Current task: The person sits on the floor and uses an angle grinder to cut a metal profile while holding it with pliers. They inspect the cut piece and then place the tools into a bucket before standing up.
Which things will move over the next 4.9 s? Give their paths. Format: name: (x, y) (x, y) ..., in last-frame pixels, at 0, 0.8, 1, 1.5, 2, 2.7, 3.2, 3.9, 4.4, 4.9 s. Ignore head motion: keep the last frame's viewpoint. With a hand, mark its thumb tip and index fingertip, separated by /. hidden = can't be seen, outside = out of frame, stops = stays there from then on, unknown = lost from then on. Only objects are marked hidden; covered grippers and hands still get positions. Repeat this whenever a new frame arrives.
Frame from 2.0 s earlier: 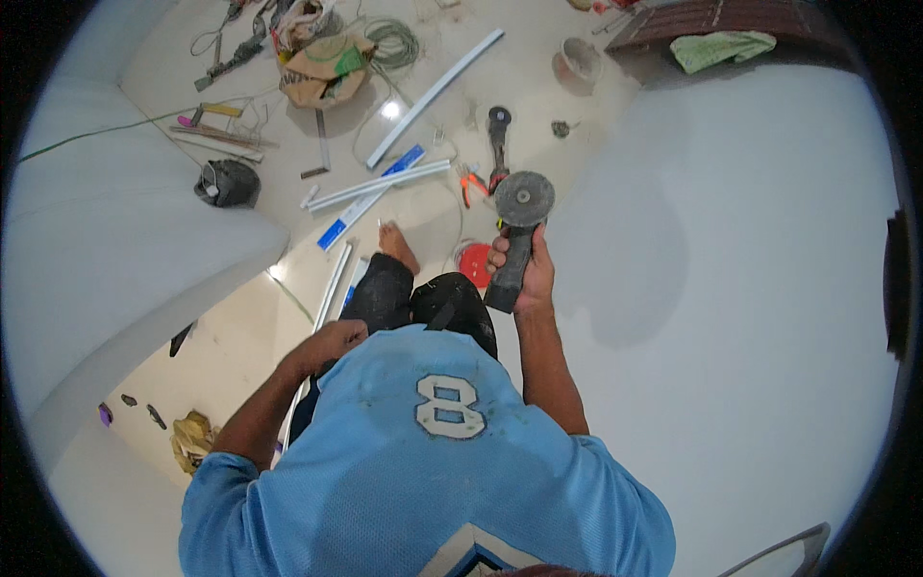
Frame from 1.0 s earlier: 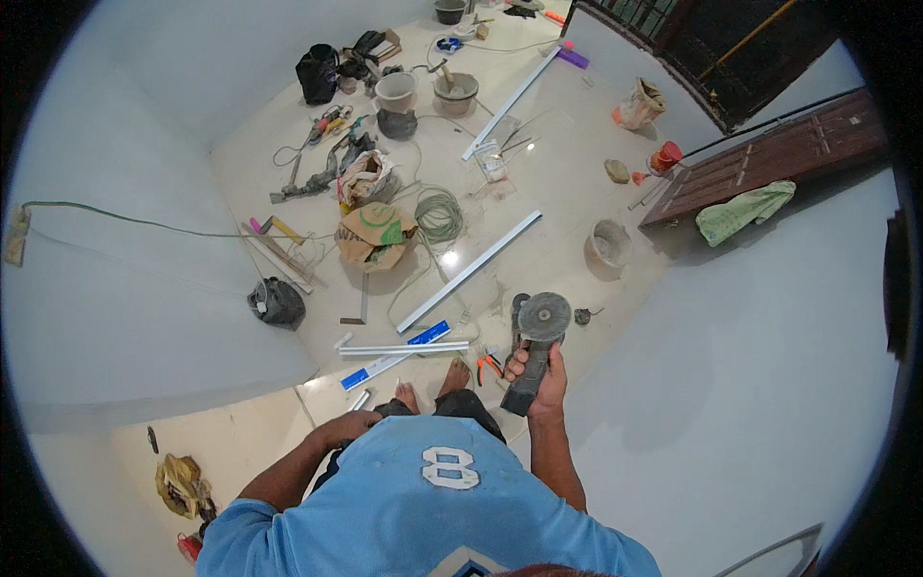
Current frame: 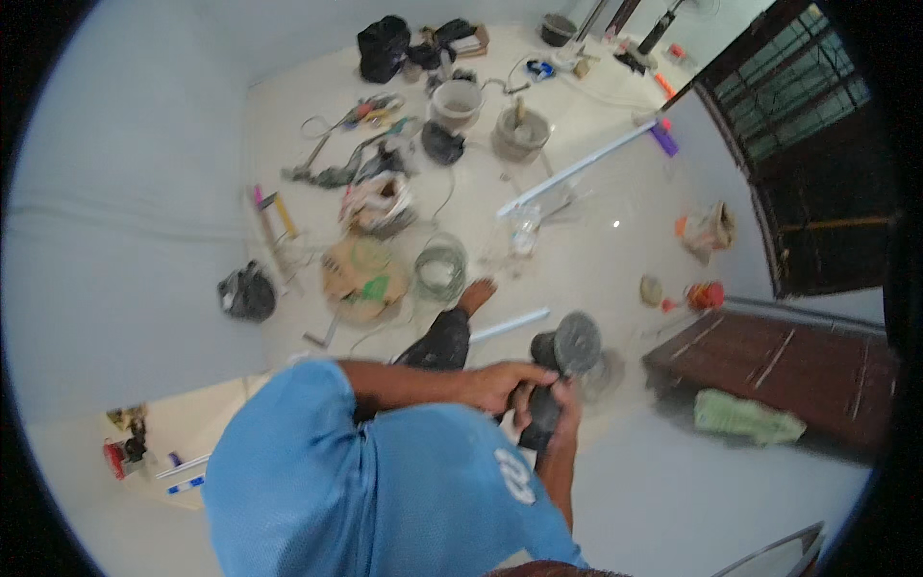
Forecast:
gray cordless angle grinder: (560, 364) (628, 139) (618, 105) (627, 59) (668, 33) (681, 35) (706, 39) (731, 68) (731, 102) (736, 95)
black grinder battery pack: (535, 436) (633, 178) (631, 142) (640, 84) (665, 33) hidden hidden (722, 52) hidden hidden
left hand: (544, 375)/(557, 389) (637, 150)/(635, 154) (628, 114)/(625, 118) (637, 71)/(636, 74) (672, 36)/(673, 42) (682, 30)/(671, 30) (705, 33)/(693, 34) (728, 55)/(727, 64) (728, 93)/(727, 97) (738, 93)/(735, 93)
right hand: (561, 387)/(533, 379) (653, 334)/(647, 343) (656, 311)/(650, 318) (706, 216)/(703, 222) (689, 95)/(685, 102) (686, 36)/(687, 44) (706, 37)/(709, 44) (733, 71)/(733, 78) (732, 110)/(728, 109) (725, 162)/(718, 158)

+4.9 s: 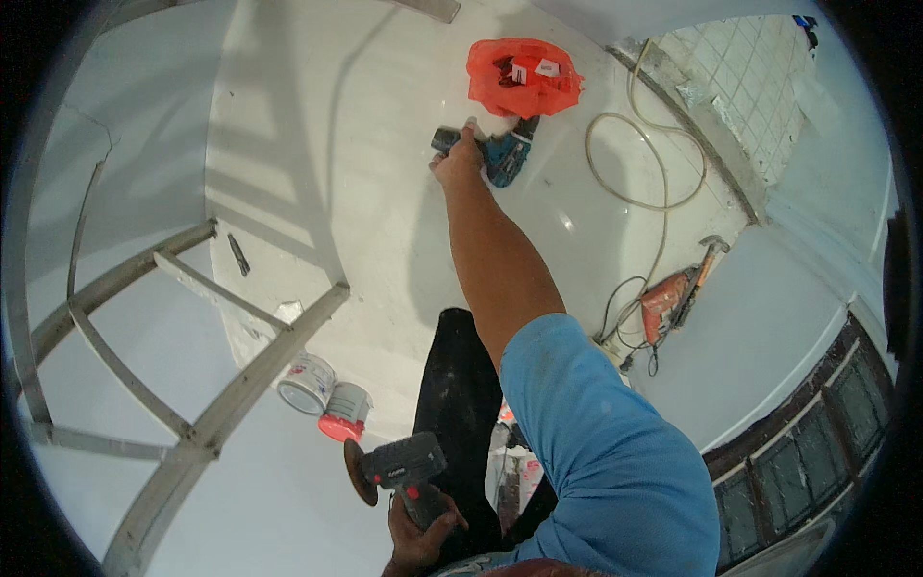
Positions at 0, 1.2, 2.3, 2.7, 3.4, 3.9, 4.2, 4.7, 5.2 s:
gray cordless angle grinder: (401, 469) (606, 566) (761, 561) (796, 532) hidden hidden hidden hidden hidden
teal cordless drill: (499, 151) (606, 528) (735, 558) (772, 535) (844, 473) hidden hidden hidden hidden
black drill battery pack: (444, 140) (577, 556) (712, 572) (753, 550) (831, 495) hidden hidden hidden hidden
black grinder battery pack: hidden hidden outside (769, 552) hidden hidden hidden hidden hidden
left hand: (450, 511)/(430, 487) outside/(608, 559) outside/(744, 563) (777, 548)/(781, 537) unknown
right hand: (473, 128)/(462, 148) (598, 526)/(587, 521) (711, 564)/(709, 556) (754, 542)/(750, 538) (827, 487)/(829, 480) (858, 446)/(856, 445) unknown

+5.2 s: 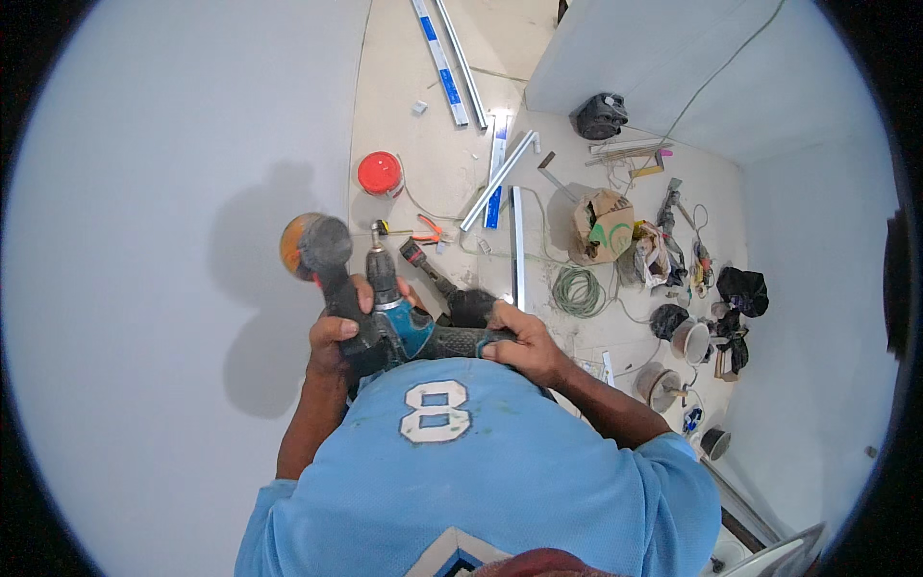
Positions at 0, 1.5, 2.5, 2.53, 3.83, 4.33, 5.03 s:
gray cordless angle grinder: (329, 265) (461, 31) (501, 77) (502, 78) (495, 56) (511, 78) (508, 76)
teal cordless drill: (407, 320) (434, 87) (497, 107) (497, 107) (489, 88) stops
black drill battery pack: (500, 343) (473, 86) (508, 159) (507, 159) (500, 150) hidden hidden
black grinder battery pack: (366, 353) (443, 33) hidden hidden (481, 78) (490, 106) (502, 107)
left hand: (349, 327)/(366, 304) (452, 31)/(456, 44) (505, 89)/(503, 88) (505, 89)/(503, 89) (496, 61)/(495, 67) (508, 85)/(517, 85) (515, 82)/(516, 84)
right hand: (487, 352)/(500, 339) (462, 79)/(470, 88) (515, 155)/(512, 167) (515, 155)/(512, 167) (500, 145)/(506, 151) (473, 155)/(478, 165) (499, 101)/(509, 107)

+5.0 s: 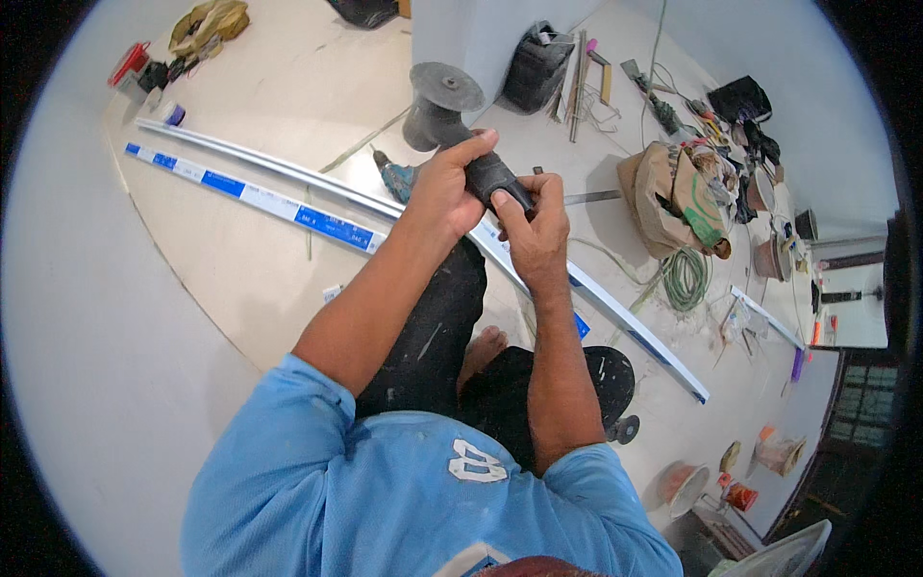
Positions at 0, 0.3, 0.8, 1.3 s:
gray cordless angle grinder: (454, 133) (487, 150) (359, 170) (285, 276)
black grinder battery pack: (513, 205) (541, 230) (622, 272) (637, 289)
left hand: (485, 133)/(480, 135) (529, 156)/(527, 166) (384, 174)/(385, 177) (300, 276)/(298, 291)
right hand: (497, 198)/(518, 192) (529, 219)/(546, 221) (639, 276)/(635, 270) (653, 291)/(645, 282)

